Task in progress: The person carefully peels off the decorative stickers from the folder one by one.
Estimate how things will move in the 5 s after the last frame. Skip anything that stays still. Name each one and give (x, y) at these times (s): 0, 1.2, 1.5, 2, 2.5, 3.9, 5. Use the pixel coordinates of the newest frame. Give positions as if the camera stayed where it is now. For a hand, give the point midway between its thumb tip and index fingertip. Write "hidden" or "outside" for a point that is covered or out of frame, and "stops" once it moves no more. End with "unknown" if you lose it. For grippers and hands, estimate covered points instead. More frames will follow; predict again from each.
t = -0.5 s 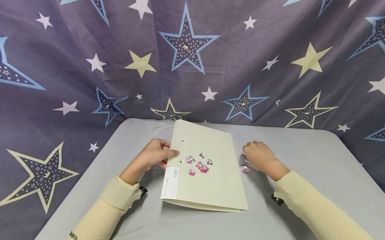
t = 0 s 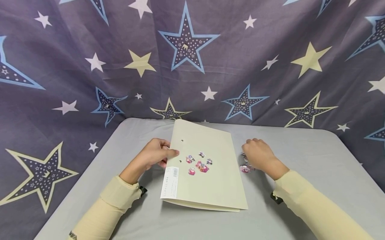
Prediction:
small purple and white cartoon sticker: (209, 161) (209, 161) (209, 161) (209, 161) (209, 161) (209, 160) (217, 157)
right hand: (243, 152) (217, 154) (213, 157) (209, 162) (207, 161) (207, 159) (217, 154)

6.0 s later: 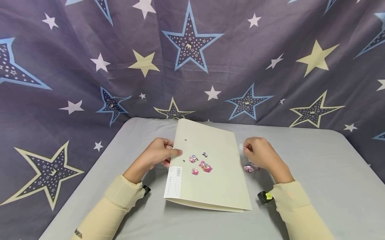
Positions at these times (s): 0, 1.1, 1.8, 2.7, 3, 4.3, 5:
small purple and white cartoon sticker: (241, 147) (250, 154) hidden hidden hidden hidden hidden
right hand: (240, 149) (248, 152) (242, 150) (219, 149) (214, 149) (202, 155) (202, 154)

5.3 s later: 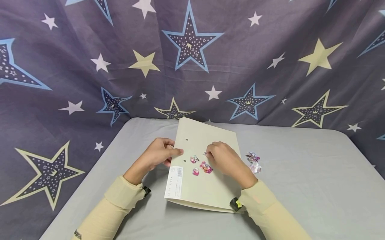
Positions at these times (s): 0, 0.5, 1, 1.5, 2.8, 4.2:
small black and white cartoon sticker: (206, 153) (207, 153) (208, 153) (208, 152) (228, 146) (254, 148)
right hand: (203, 154) (204, 153) (205, 152) (207, 151) (226, 145) (252, 149)

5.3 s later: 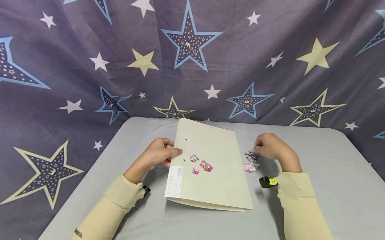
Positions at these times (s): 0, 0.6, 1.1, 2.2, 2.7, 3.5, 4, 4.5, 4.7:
right hand: (249, 149) (233, 150) (217, 151) (204, 169) (204, 170) (205, 169) (204, 168) (202, 168) (200, 166)

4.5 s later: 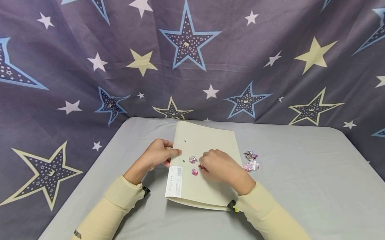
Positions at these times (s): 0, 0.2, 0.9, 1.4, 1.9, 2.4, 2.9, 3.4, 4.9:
large pink cartoon sticker: (200, 167) (200, 166) (202, 165) (204, 162) (205, 162) (210, 160) (225, 150) (243, 143) hidden
right hand: (201, 168) (200, 166) (202, 165) (206, 163) (207, 162) (215, 156) (226, 147) (243, 142) (238, 145)

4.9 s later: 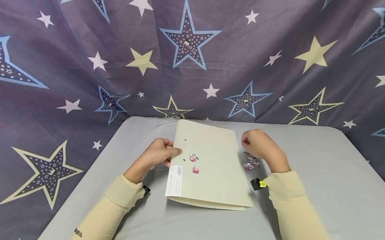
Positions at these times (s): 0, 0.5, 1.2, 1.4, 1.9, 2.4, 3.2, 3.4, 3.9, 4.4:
right hand: (239, 144) (225, 147) (212, 154) (209, 157) (202, 165) (197, 170) (195, 172) (192, 170) (194, 170) (196, 167)

